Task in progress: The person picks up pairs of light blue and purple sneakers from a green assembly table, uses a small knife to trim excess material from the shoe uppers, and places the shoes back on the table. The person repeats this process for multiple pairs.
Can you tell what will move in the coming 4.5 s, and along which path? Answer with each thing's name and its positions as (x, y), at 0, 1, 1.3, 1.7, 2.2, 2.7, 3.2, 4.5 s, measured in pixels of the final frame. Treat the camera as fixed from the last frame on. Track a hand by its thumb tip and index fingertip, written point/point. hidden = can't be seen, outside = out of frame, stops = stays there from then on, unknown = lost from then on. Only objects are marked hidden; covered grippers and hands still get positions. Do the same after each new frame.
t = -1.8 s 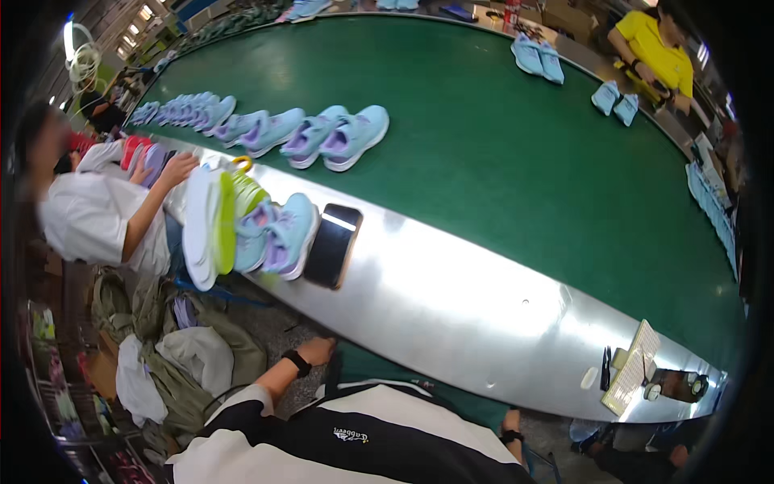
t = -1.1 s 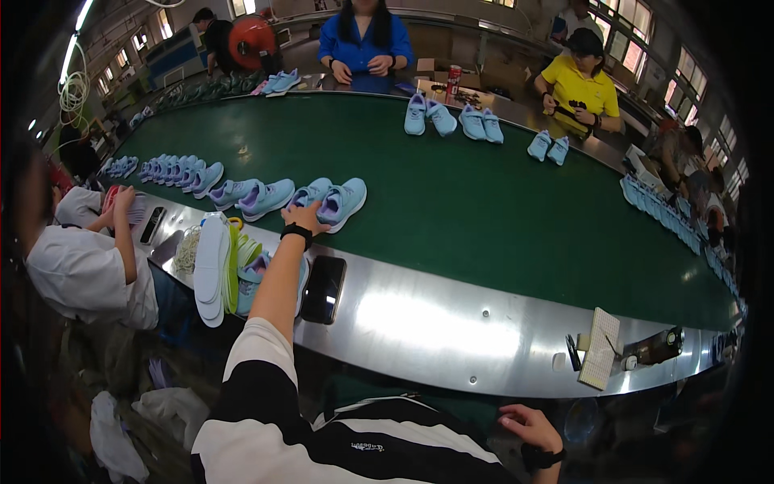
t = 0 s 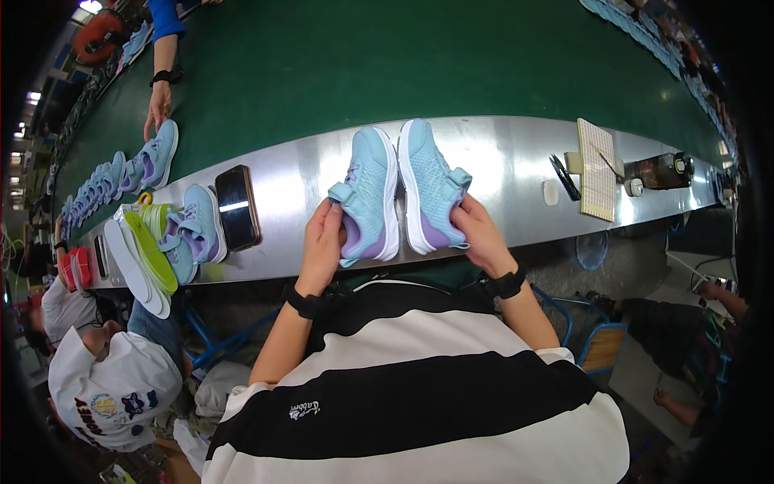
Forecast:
light blue and purple sneaker (left shoe): (369, 196) (352, 200) (347, 184) (349, 148) (363, 185) (404, 148) (508, 80) outside
light blue and purple sneaker (right shoe): (429, 188) (417, 190) (429, 174) (409, 141) (409, 178) (410, 201) (474, 86) outside
left hand: (342, 206)/(349, 195) (330, 207)/(314, 177) (307, 185)/(339, 177) (312, 165)/(348, 154) (347, 208)/(339, 190) (315, 208)/(319, 196) (324, 217)/(325, 206) (342, 210)/(340, 198)
right hand: (442, 210)/(432, 187) (430, 198)/(442, 159) (455, 156)/(420, 157) (444, 138)/(403, 137) (425, 210)/(408, 194) (424, 177)/(427, 158) (508, 51)/(517, 51) (449, 183)/(449, 173)

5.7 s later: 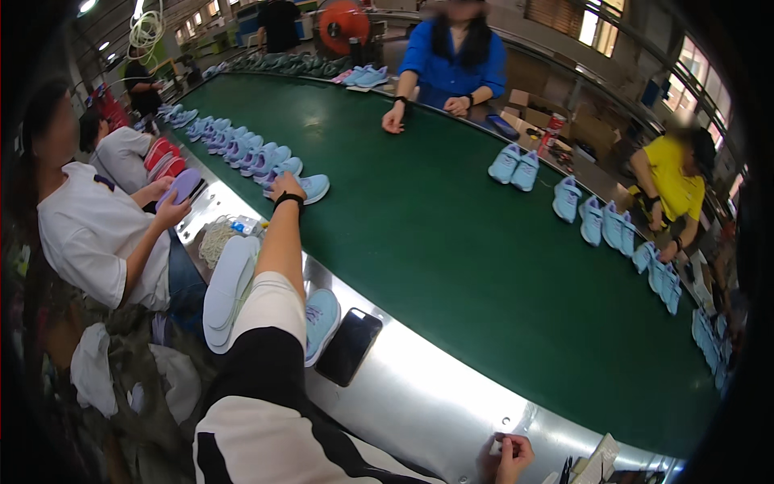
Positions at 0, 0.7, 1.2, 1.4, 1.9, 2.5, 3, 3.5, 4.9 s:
light blue and purple sneaker (left shoe): (285, 173) (315, 174) (316, 185) stops
light blue and purple sneaker (right shoe): (305, 189) (314, 195) (277, 177) stops
left hand: (299, 192)/(286, 176) (309, 185)/(309, 168) (437, 215)/(430, 199) (498, 322)/(500, 307) (451, 369)/(457, 367) (496, 344)/(491, 348) (502, 345)/(495, 353) (473, 341)/(473, 344) (493, 343)/(489, 353)
right hand: (506, 440)/(505, 437) (507, 435)/(502, 433) (507, 431)/(501, 432) (506, 425)/(501, 427) (480, 358)/(478, 349) (489, 356)/(494, 340) (500, 334)/(495, 323) (466, 330)/(462, 326) (482, 337)/(473, 335)

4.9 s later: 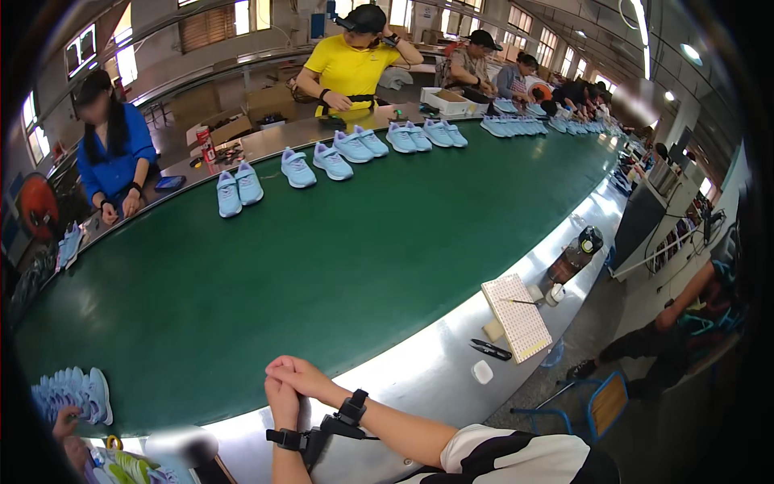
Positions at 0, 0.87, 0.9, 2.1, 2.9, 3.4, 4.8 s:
light blue and purple sneaker (left shoe): (91, 386) (91, 386) (91, 386) (91, 386) (123, 377) (311, 438) (366, 464)
light blue and purple sneaker (right shoe): (97, 397) (97, 397) (97, 397) (97, 397) (138, 370) (332, 433) (416, 480)
small black thread snips: (491, 350) (491, 350) (491, 350) (491, 350) (491, 350) (489, 340) (418, 446)
left hand: (283, 362)/(294, 369) (276, 363)/(283, 362) (275, 363)/(283, 362) (204, 340)/(210, 353) (141, 387)/(119, 383) (358, 483)/(330, 481) outside
right hand: (268, 370)/(267, 372) (260, 369)/(263, 374) (260, 369)/(262, 374) (294, 340)/(286, 342) (262, 388)/(261, 374) (484, 349)/(487, 332) (423, 454)/(417, 435)

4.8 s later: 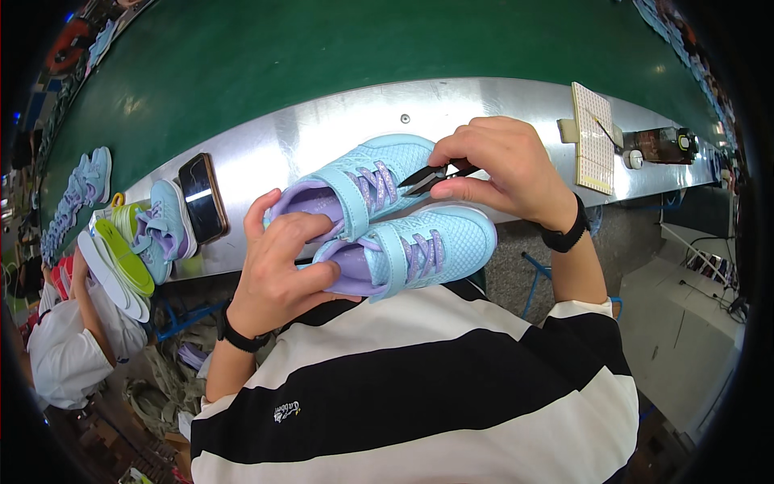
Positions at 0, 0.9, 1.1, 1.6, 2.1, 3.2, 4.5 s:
light blue and purple sneaker (left shoe): (357, 188) (358, 187) (358, 187) (359, 181) (361, 183) (325, 178) (325, 178)
light blue and purple sneaker (right shoe): (409, 252) (411, 250) (410, 250) (410, 243) (414, 244) (385, 162) (385, 164)
small black thread snips: (435, 175) (439, 175) (435, 176) (445, 170) (438, 171) (555, 137) (558, 143)
left hand: (353, 300)/(321, 277) (358, 297)/(324, 278) (359, 296)/(325, 277) (358, 293)/(328, 269) (363, 294)/(329, 270) (338, 223)/(313, 195) (338, 218)/(317, 175)
right hand: (436, 197)/(439, 163) (436, 195)/(444, 165) (433, 194)/(441, 167) (440, 191)/(447, 159) (436, 193)/(440, 161) (540, 136)/(555, 115) (402, 196)/(402, 138)

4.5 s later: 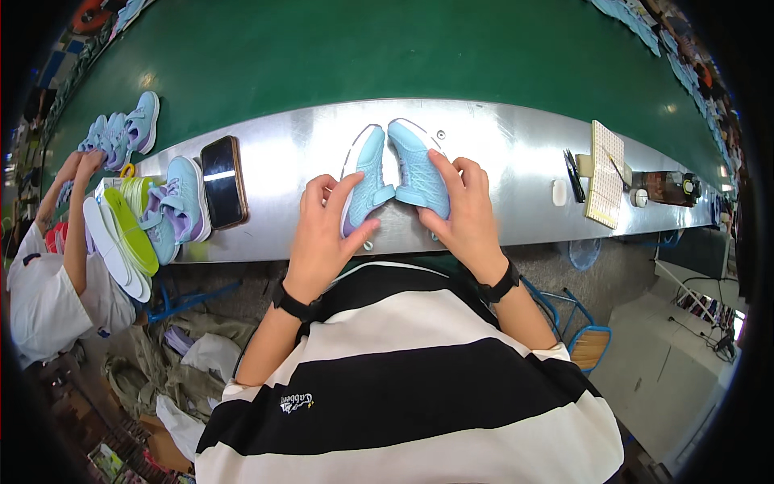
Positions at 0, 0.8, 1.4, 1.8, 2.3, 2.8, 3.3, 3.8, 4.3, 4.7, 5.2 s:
light blue and purple sneaker (left shoe): (364, 181) (351, 142) (361, 164) (366, 164) (366, 164) (371, 160) (422, 115) outside stops
light blue and purple sneaker (right shoe): (418, 175) (412, 134) (415, 160) (441, 143) (442, 141) (417, 148) (423, 167) outside stops
light blue and purple sneaker (left shoe): hidden hidden hidden hidden hidden hidden hidden hidden (99, 133) (120, 117) (133, 115)
light blue and purple sneaker (right shoe): hidden hidden hidden hidden hidden hidden hidden hidden (112, 138) (139, 123) (153, 127)
left hand: (365, 222)/(352, 177) (311, 151)/(351, 142) (338, 184)/(339, 163) (407, 220)/(386, 163) (421, 202)/(418, 153) (349, 184)/(346, 171) (305, 178)/(316, 175) (311, 186)/(319, 185) (250, 122)/(248, 110) (130, 114)/(121, 113) (138, 140)/(127, 133)
right hand: (430, 208)/(440, 153) (452, 133)/(411, 131) (425, 185)/(443, 141) (461, 172)/(449, 138) (462, 172)/(456, 133) (417, 192)/(396, 176) (449, 142)/(445, 125) unknown

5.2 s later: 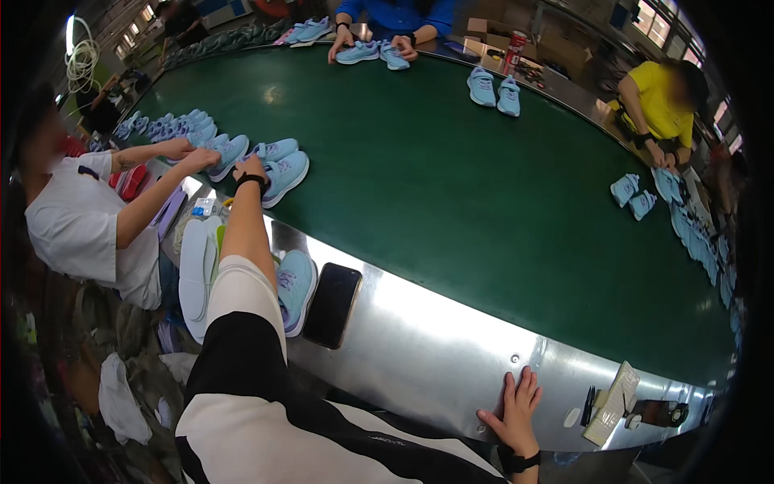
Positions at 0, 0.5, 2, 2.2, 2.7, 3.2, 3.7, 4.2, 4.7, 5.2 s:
light blue and purple sneaker (left shoe): (273, 152) (403, 183) (512, 379) (507, 376) (466, 380) (450, 375) (465, 368) (453, 383) (461, 359) (459, 374)
light blue and purple sneaker (right shoe): (283, 178) (402, 197) (517, 411) (514, 409) (493, 409) (487, 400) (517, 397) (505, 407) (515, 401) (517, 407)
small black thread snips: (589, 405) (589, 405) (531, 404) (531, 403) (568, 398) stops
left hand: (262, 174)/(255, 158) (363, 184)/(371, 167) (458, 382)/(467, 369) (455, 383)/(463, 370) (455, 401)/(454, 378) (422, 388)/(423, 358) (426, 386)/(434, 348) (430, 386)/(431, 352) (426, 350)/(452, 349) (440, 360)/(442, 337)
right hand: (477, 415)/(510, 376) (545, 404)/(558, 389) (520, 395)/(542, 383) (519, 395)/(540, 386) (563, 395)/(574, 387) (477, 412)/(494, 386) (499, 405)/(511, 369) (491, 406)/(520, 374) (530, 372)/(503, 360) (537, 381)/(511, 365)

